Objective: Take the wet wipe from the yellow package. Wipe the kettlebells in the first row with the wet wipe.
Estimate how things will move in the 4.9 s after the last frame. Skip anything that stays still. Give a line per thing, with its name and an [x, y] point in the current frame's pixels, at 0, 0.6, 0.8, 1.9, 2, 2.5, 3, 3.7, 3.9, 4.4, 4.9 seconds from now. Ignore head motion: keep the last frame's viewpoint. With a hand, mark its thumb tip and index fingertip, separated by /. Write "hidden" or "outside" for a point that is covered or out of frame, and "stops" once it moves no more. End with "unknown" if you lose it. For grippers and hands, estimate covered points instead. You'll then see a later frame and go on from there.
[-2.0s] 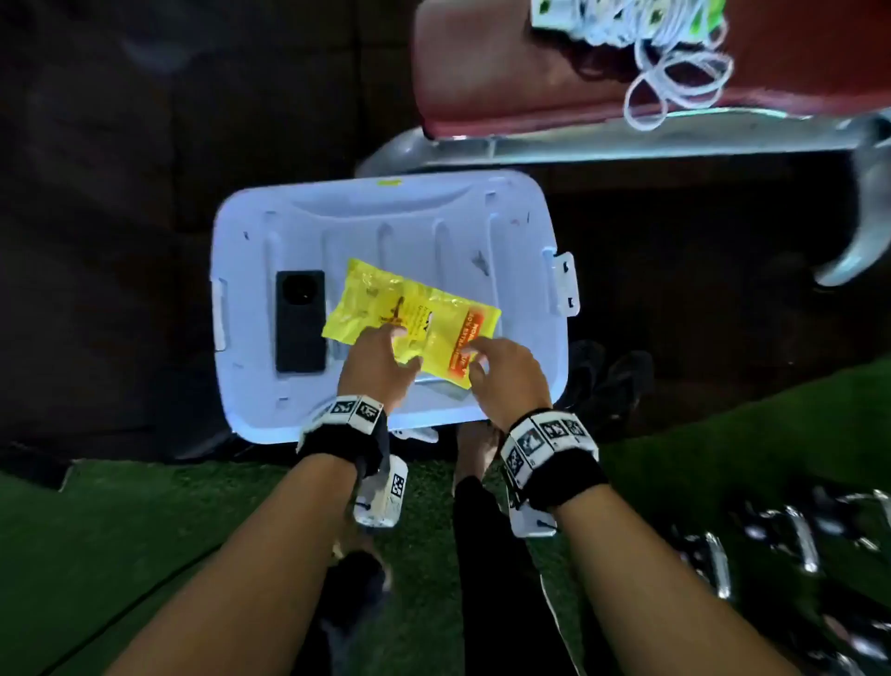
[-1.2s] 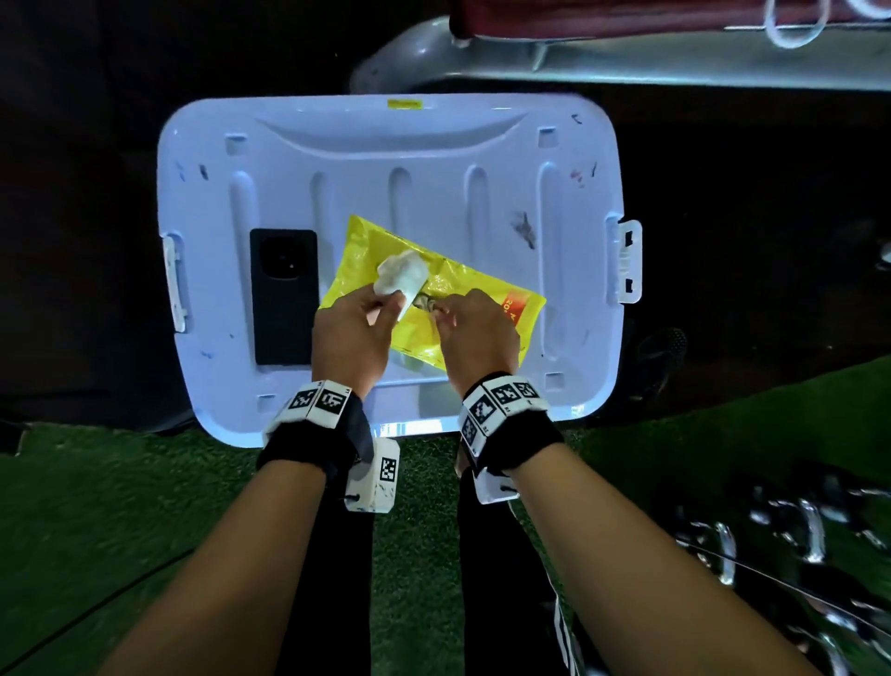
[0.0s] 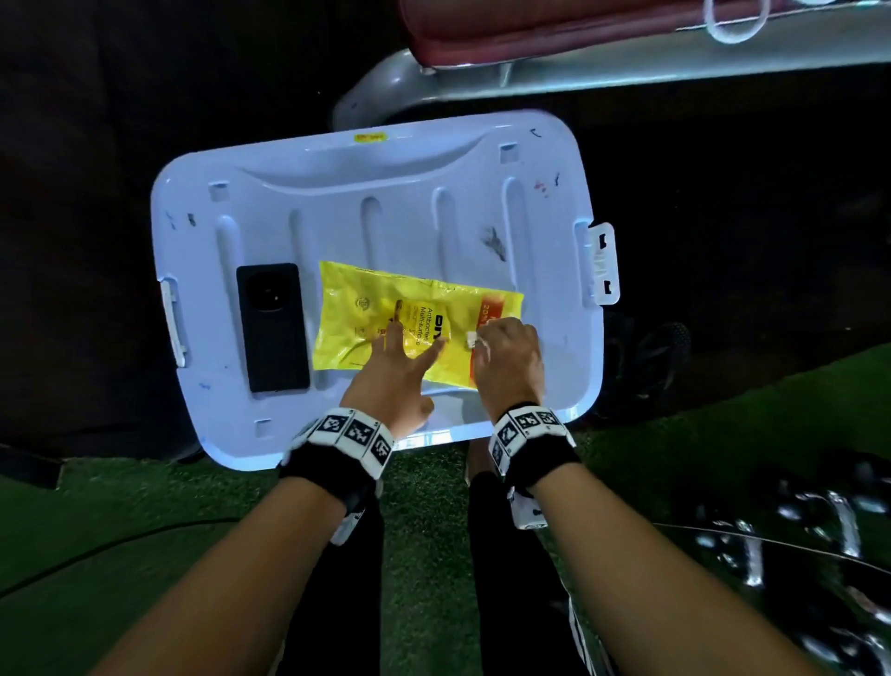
yellow wet wipe package: [416, 323] [435, 359] [454, 378] hidden hidden hidden hidden hidden hidden hidden hidden
white wet wipe: [473, 339] [643, 473] [695, 593] [655, 604] [653, 598] [642, 572] [648, 592] [626, 577] [616, 569] [615, 589] [652, 582]
small black kettlebell with chrome handle: hidden [709, 646] [685, 623] [625, 564] [625, 562] [622, 557] [624, 554] [624, 548] [625, 549] [634, 575] [625, 556]
left hand: [430, 399]/[443, 334] [522, 424]/[527, 399] [611, 526]/[629, 514] [623, 556]/[632, 536] [624, 556]/[630, 536] [626, 552]/[631, 537] [627, 553]/[634, 528] [627, 552]/[630, 521] [620, 549]/[606, 520] [623, 583]/[618, 582] [648, 576]/[663, 578]
right hand: [485, 352]/[479, 343] [642, 471]/[650, 456] [685, 577]/[700, 577] [662, 609]/[664, 607] [660, 605]/[660, 600] [642, 580]/[637, 571] [650, 600]/[647, 594] [632, 582]/[642, 573] [617, 567]/[625, 565] [616, 592]/[625, 600] [625, 574]/[659, 579]

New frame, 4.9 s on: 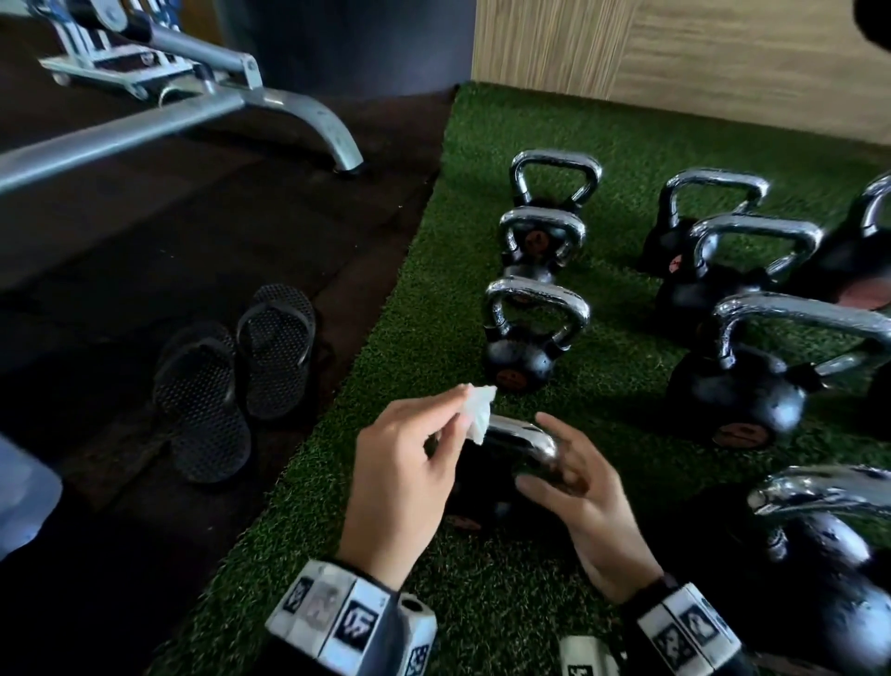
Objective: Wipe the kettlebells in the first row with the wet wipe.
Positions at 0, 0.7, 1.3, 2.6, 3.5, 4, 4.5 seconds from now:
white wet wipe: [477, 411] [417, 425] [429, 444] [487, 415] [484, 504] [445, 441] [527, 401]
left hand: [463, 416]/[468, 385] [398, 430]/[412, 399] [429, 447]/[415, 430] [490, 419]/[480, 414] [480, 513]/[492, 497] [438, 449]/[437, 449] [463, 504]/[466, 416]
right hand: [515, 487]/[534, 422] [504, 494]/[511, 471] [511, 511]/[520, 492] [493, 466]/[485, 446] [494, 479]/[489, 461] [470, 485]/[461, 418] [530, 420]/[533, 388]

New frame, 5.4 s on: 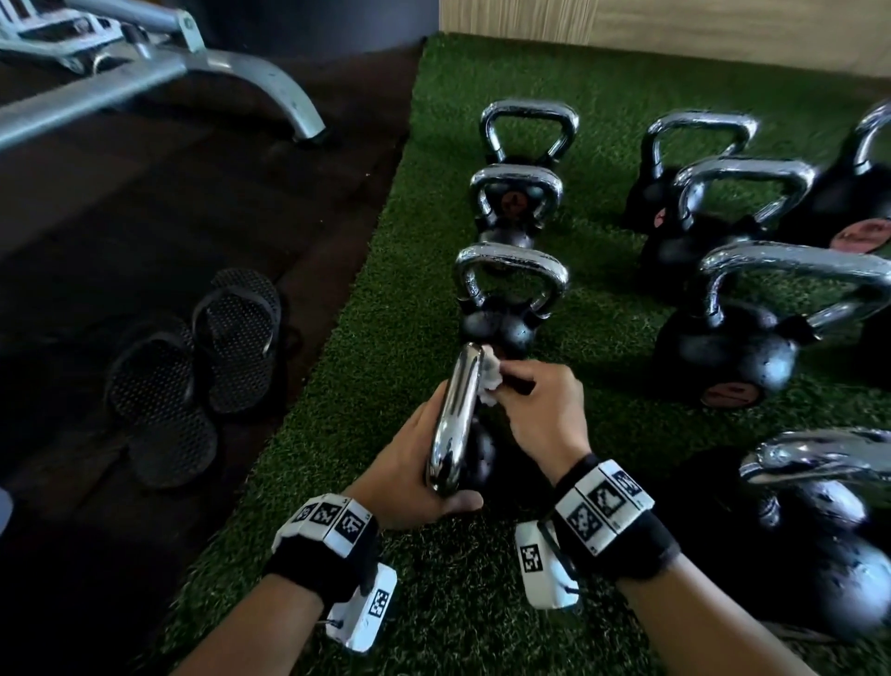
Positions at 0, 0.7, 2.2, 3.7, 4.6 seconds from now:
white wet wipe: [489, 375] [477, 374] [475, 467] [496, 383] [512, 412]
left hand: [483, 498]/[456, 384] [482, 493]/[462, 390] [481, 513]/[469, 392] [477, 511]/[455, 395] [426, 471]/[427, 414]
right hand: [488, 382]/[486, 364] [493, 377]/[481, 356] [464, 480]/[448, 468] [487, 390]/[500, 390] [528, 413]/[507, 395]

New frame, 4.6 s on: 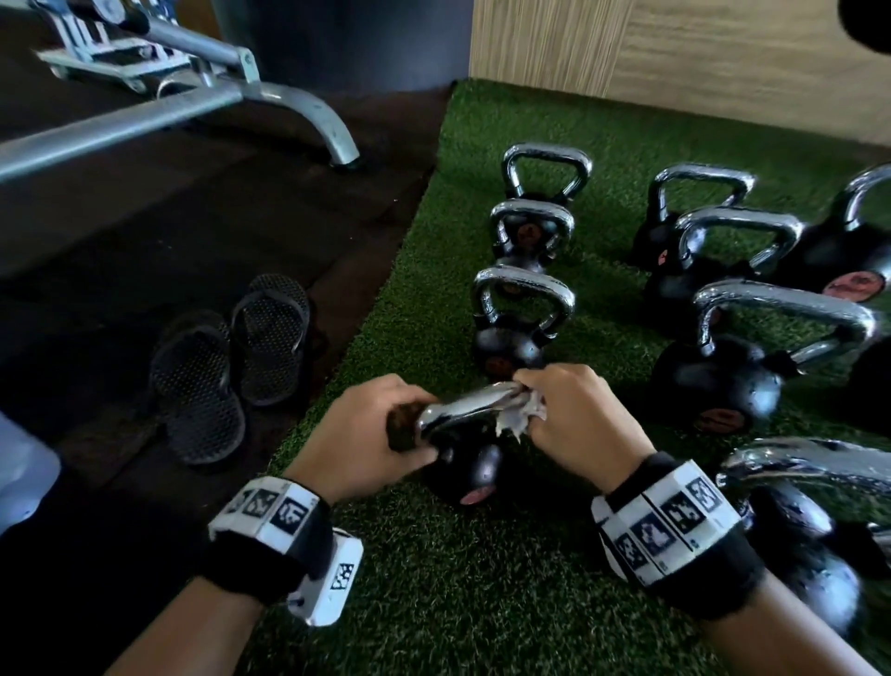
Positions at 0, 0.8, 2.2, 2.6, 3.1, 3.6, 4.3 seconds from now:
white wet wipe: [518, 413] [557, 284] [525, 268] [552, 272] [578, 305] [562, 337] [541, 239]
small black kettlebell with chrome handle: [466, 446] [478, 460] [478, 460] [478, 460] [478, 460] hidden hidden
small black kettlebell with chrome handle: [517, 325] [517, 325] [504, 322] [511, 323] [513, 323] [512, 335] [513, 277]
left hand: [438, 457]/[443, 408] [416, 333]/[436, 317] [503, 356]/[517, 324] [506, 353]/[519, 319] [505, 354]/[519, 316] [491, 366]/[511, 329] [529, 231]/[545, 231]
right hand: [532, 414]/[514, 398] [558, 292]/[556, 282] [534, 273]/[520, 264] [560, 281]/[545, 265] [582, 307]/[575, 288] [569, 336]/[562, 324] [549, 240]/[559, 220]

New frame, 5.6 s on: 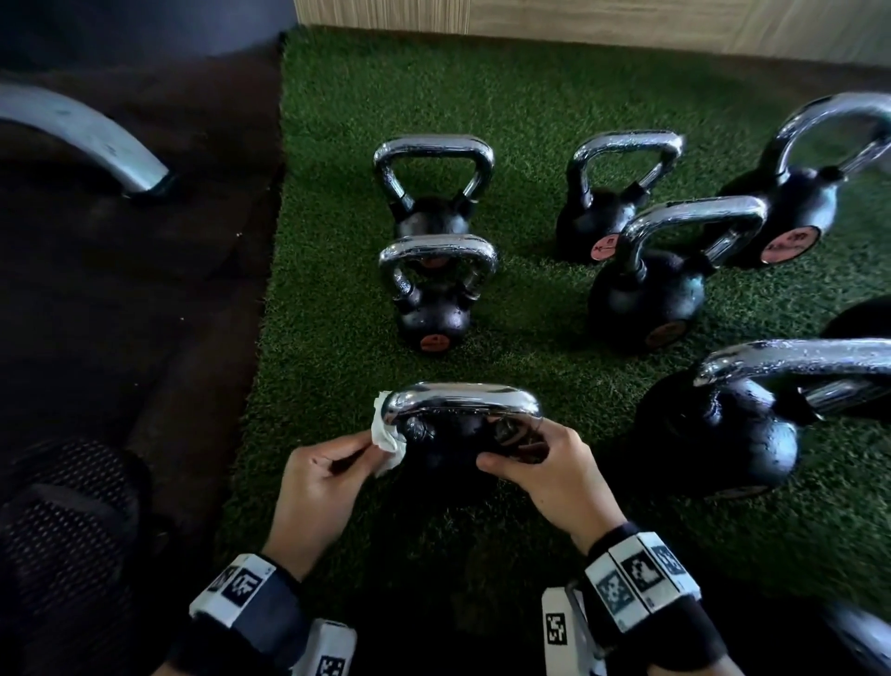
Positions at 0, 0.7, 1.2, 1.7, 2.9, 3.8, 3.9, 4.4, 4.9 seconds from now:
white wet wipe: [386, 435] [462, 366] [485, 349] [471, 367] [414, 439] [525, 384] [511, 404] [501, 388] [487, 366]
left hand: [388, 451]/[395, 435] [457, 382]/[466, 373] [482, 368]/[484, 350] [464, 376]/[472, 359] [415, 446]/[422, 430] [428, 496]/[451, 373] [451, 529]/[473, 386] [472, 512]/[476, 397] [466, 503]/[479, 391]
right hand: [477, 461]/[492, 433] [489, 510]/[476, 503] [462, 449]/[478, 398] [461, 449]/[476, 401] [512, 401]/[510, 350] [520, 383]/[526, 365] [512, 401]/[514, 391] [496, 386]/[500, 372] [488, 370]/[490, 348]

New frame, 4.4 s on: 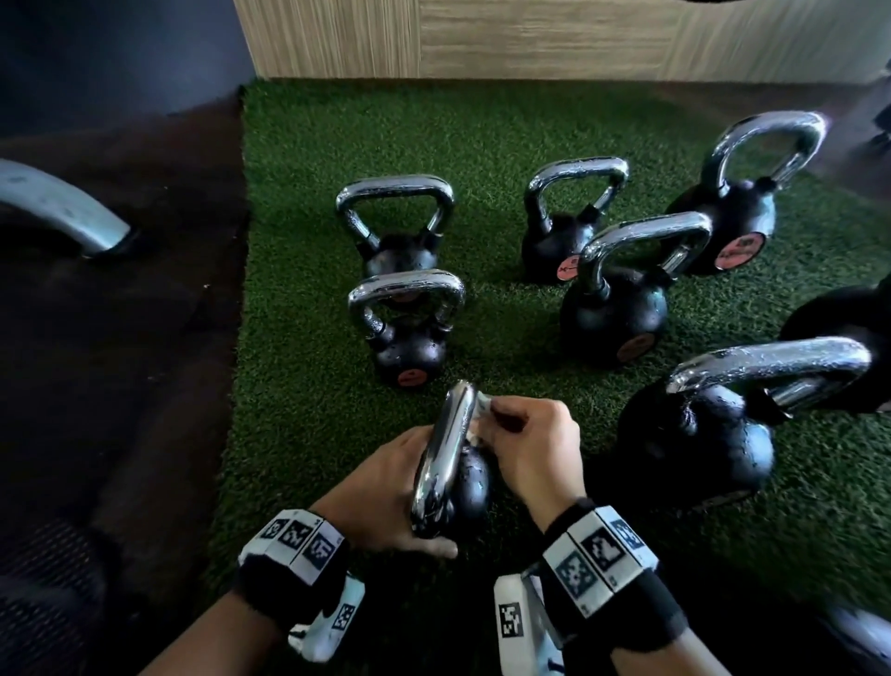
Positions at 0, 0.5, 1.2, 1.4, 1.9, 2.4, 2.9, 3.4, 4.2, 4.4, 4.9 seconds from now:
white wet wipe: [480, 418] [462, 400] [409, 487] [407, 493] [425, 492] [449, 471] [466, 447] [478, 420] [487, 432] [482, 424] [482, 461]
small black kettlebell with chrome handle: [450, 467] [442, 463] [412, 438] [410, 438] [417, 454] [438, 470] [438, 475] [443, 472] [434, 477] [434, 478] [416, 486]
left hand: [462, 552]/[456, 430] [456, 543]/[459, 424] [441, 526]/[456, 473] [438, 531]/[445, 476] [443, 540]/[471, 457] [443, 556]/[479, 459] [441, 554]/[478, 444] [437, 554]/[451, 425] [448, 564]/[425, 417] [441, 539]/[429, 433] [378, 496]/[373, 473]
right hand: [475, 417]/[478, 402] [464, 403]/[463, 381] [412, 487]/[416, 479] [408, 497]/[415, 489] [433, 480]/[405, 476] [434, 479]/[424, 468] [432, 468]/[449, 452] [468, 429]/[481, 429] [487, 431]/[492, 409] [476, 417]/[454, 383] [475, 455]/[492, 456]

